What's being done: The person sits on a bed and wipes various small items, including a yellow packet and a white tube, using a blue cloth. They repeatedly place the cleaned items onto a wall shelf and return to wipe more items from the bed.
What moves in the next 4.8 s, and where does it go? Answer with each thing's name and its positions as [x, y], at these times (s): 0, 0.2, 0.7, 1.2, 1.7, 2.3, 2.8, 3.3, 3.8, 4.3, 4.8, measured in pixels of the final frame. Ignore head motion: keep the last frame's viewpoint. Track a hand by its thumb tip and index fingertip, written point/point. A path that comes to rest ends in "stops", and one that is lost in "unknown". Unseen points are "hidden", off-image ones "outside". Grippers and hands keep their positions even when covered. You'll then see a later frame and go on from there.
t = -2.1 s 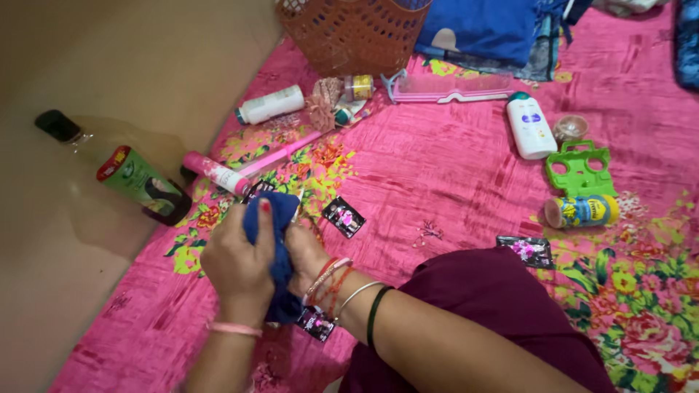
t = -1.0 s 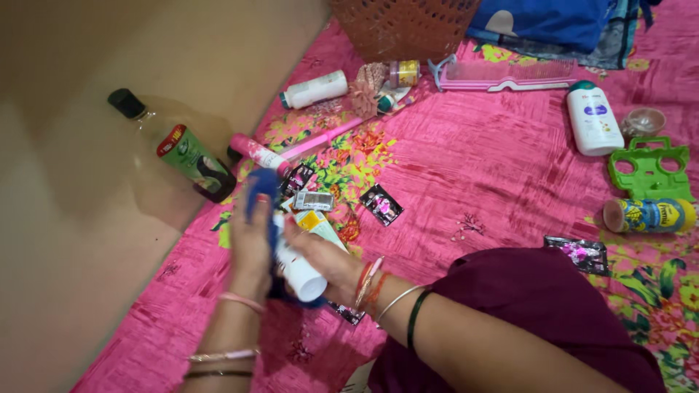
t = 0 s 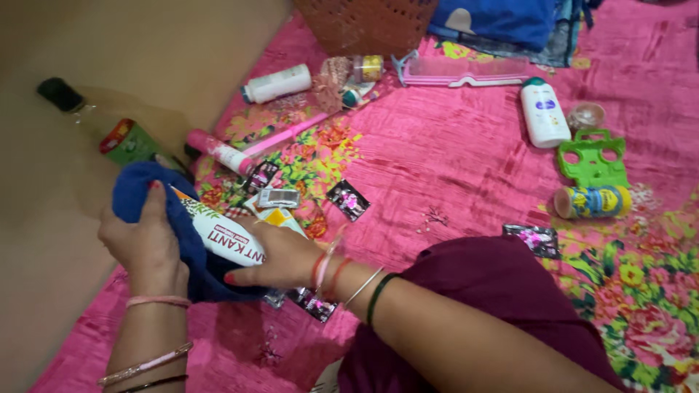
blue cloth: [175, 229] [161, 215] [234, 202] [277, 193] [274, 198] [251, 199] [245, 205] [230, 196] [188, 233] [207, 259] [199, 249]
white Dant Kanti toothpaste tube: [218, 231] [209, 213] [271, 238] [287, 250] [304, 263] [286, 258] [273, 224] [278, 278] [260, 240] [239, 239] [242, 242]
left hand: [155, 186]/[138, 184] [96, 192]/[142, 165] [232, 185]/[221, 169] [292, 210]/[258, 181] [284, 201]/[262, 181] [260, 198]/[234, 174] [254, 212]/[252, 200] [241, 198]/[216, 182] [166, 192]/[188, 179] [194, 195]/[189, 189] [178, 194]/[174, 185]
right hand: [224, 278]/[228, 221] [219, 258]/[228, 208] [268, 202]/[248, 223] [291, 188]/[267, 205] [289, 189]/[264, 205] [267, 203]/[248, 226] [267, 211]/[253, 208] [259, 213]/[249, 224] [253, 218]/[232, 237] [251, 280]/[254, 232] [263, 276]/[250, 224]

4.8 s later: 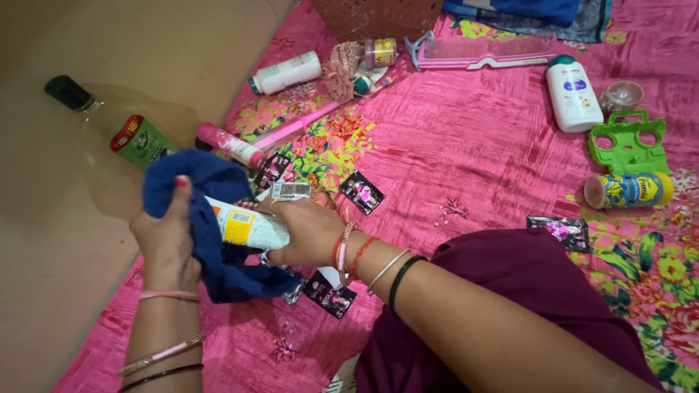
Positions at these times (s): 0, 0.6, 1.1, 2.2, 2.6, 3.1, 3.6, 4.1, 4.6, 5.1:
blue cloth: [208, 235] [242, 186] [300, 181] [328, 190] [290, 186] [287, 176] [235, 190] [307, 176] [271, 173] [253, 184]
white Dant Kanti toothpaste tube: [249, 227] [276, 212] [277, 118] [344, 173] [329, 167] [310, 212] [280, 218] [318, 202] [300, 229] [292, 237]
left hand: [183, 179]/[180, 170] [223, 169]/[240, 159] [317, 194]/[280, 160] [335, 195]/[318, 176] [267, 169]/[262, 170] [296, 178]/[281, 158] [243, 180]/[241, 168] [325, 191]/[307, 164] [280, 178]/[253, 146] [261, 181]/[228, 155]
right hand: [271, 262]/[257, 209] [270, 184]/[265, 210] [328, 134]/[291, 148] [347, 142]/[328, 143] [336, 131]/[319, 144] [295, 154]/[274, 171] [267, 187]/[257, 204] [314, 154]/[303, 161] [274, 192]/[262, 205] [281, 194]/[260, 198]

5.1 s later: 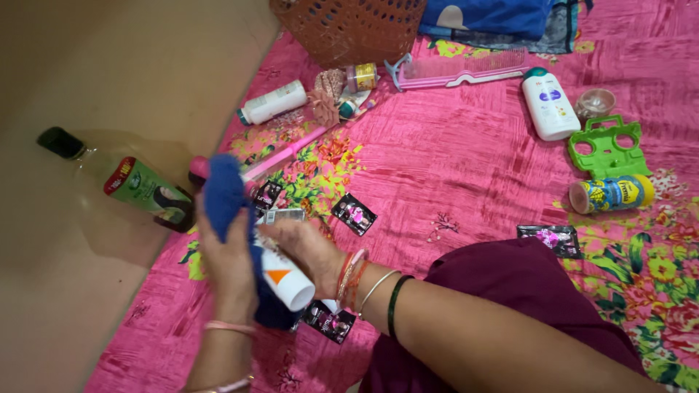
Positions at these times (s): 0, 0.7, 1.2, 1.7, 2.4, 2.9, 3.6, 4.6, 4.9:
blue cloth: [235, 218] [220, 210] [293, 206] [200, 218] [179, 284] [179, 284] hidden hidden hidden
white Dant Kanti toothpaste tube: [278, 267] [261, 254] [264, 175] [257, 265] [161, 178] hidden hidden hidden hidden
left hand: [243, 214]/[210, 191] [222, 205]/[221, 185] [301, 220]/[280, 190] [204, 211]/[191, 188] [131, 200]/[131, 169] unknown
right hand: [264, 226]/[244, 230] [251, 225]/[244, 243] [288, 197]/[275, 191] [239, 245]/[229, 253] [146, 147]/[137, 121] unknown

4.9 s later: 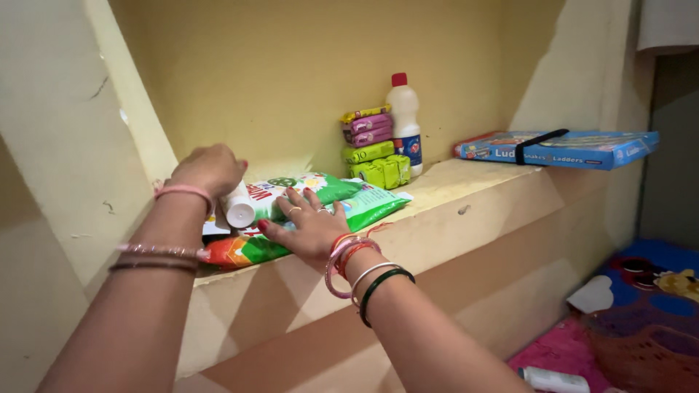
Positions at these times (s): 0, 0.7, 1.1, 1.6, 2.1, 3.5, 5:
white Dant Kanti toothpaste tube: [235, 202] [242, 209] [263, 215] [412, 185] [428, 186] [431, 188] [437, 184]
white Dant Kanti toothpaste tube: [216, 222] [259, 195] [282, 181] [415, 172] [414, 175] [401, 182] [409, 176]
left hand: [244, 165]/[229, 173] [259, 204]/[239, 200] [287, 212]/[263, 173] [418, 199]/[417, 177] [407, 167]/[405, 159] [377, 181]/[354, 175] [388, 189]/[381, 170]
right hand: [260, 228]/[280, 197] [261, 221]/[283, 195] [315, 184]/[344, 165] [420, 200]/[444, 171] [419, 209]/[428, 183] [419, 211]/[425, 177] [426, 209]/[428, 183]

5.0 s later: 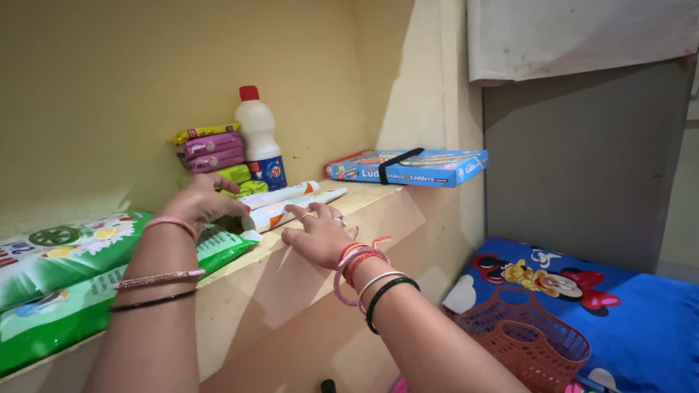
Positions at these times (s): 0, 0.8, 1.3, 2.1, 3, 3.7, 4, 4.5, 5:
white Dant Kanti toothpaste tube: [273, 196] [282, 199] [278, 201] [279, 202] [287, 203] hidden hidden hidden hidden
left hand: [246, 213]/[239, 191] [244, 219]/[243, 210] [235, 208]/[233, 199] [253, 210]/[237, 204] [257, 193]/[248, 192] outside outside outside outside
right hand: [284, 238]/[291, 205] [287, 238]/[294, 205] [288, 239]/[301, 208] [286, 242]/[287, 214] [309, 272]/[294, 234] outside outside outside outside

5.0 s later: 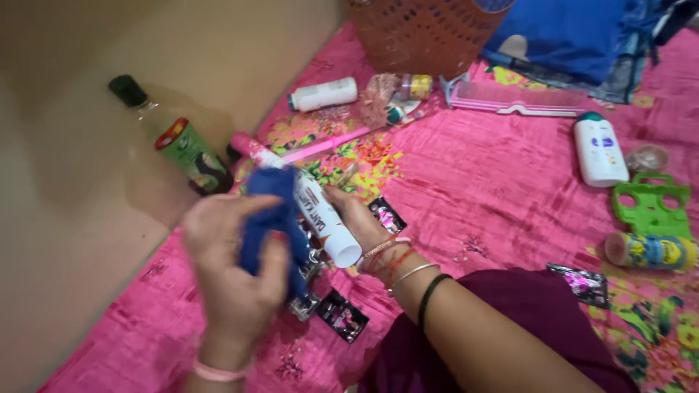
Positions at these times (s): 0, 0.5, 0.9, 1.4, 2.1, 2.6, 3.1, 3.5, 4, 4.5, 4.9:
blue cloth: [271, 224] [296, 261] [304, 241] [271, 241] [227, 241] [320, 203] [338, 200] [315, 208] [308, 210] [266, 207] [293, 219]
white Dant Kanti toothpaste tube: [325, 222] [318, 266] [315, 267] [310, 269] [270, 210] [347, 267] [344, 267] [341, 267] [322, 271] [303, 276] [317, 211]
left hand: [276, 239]/[268, 209] [276, 208]/[283, 188] [337, 237]/[344, 211] [247, 192]/[225, 179] [155, 197]/[173, 205] [333, 207]/[320, 175] [370, 230]/[355, 204] [325, 207]/[323, 182] [344, 239]/[345, 205] [260, 199]/[250, 172] [314, 228]/[287, 212]
right hand: [329, 191]/[304, 207] [292, 225]/[283, 243] [315, 205]/[299, 210] [290, 223]/[275, 257] [278, 254]/[282, 204] [326, 194]/[285, 199] [346, 185]/[320, 190] [315, 201]/[290, 215] [355, 201]/[317, 184] [283, 226]/[278, 234] [323, 188]/[298, 208]

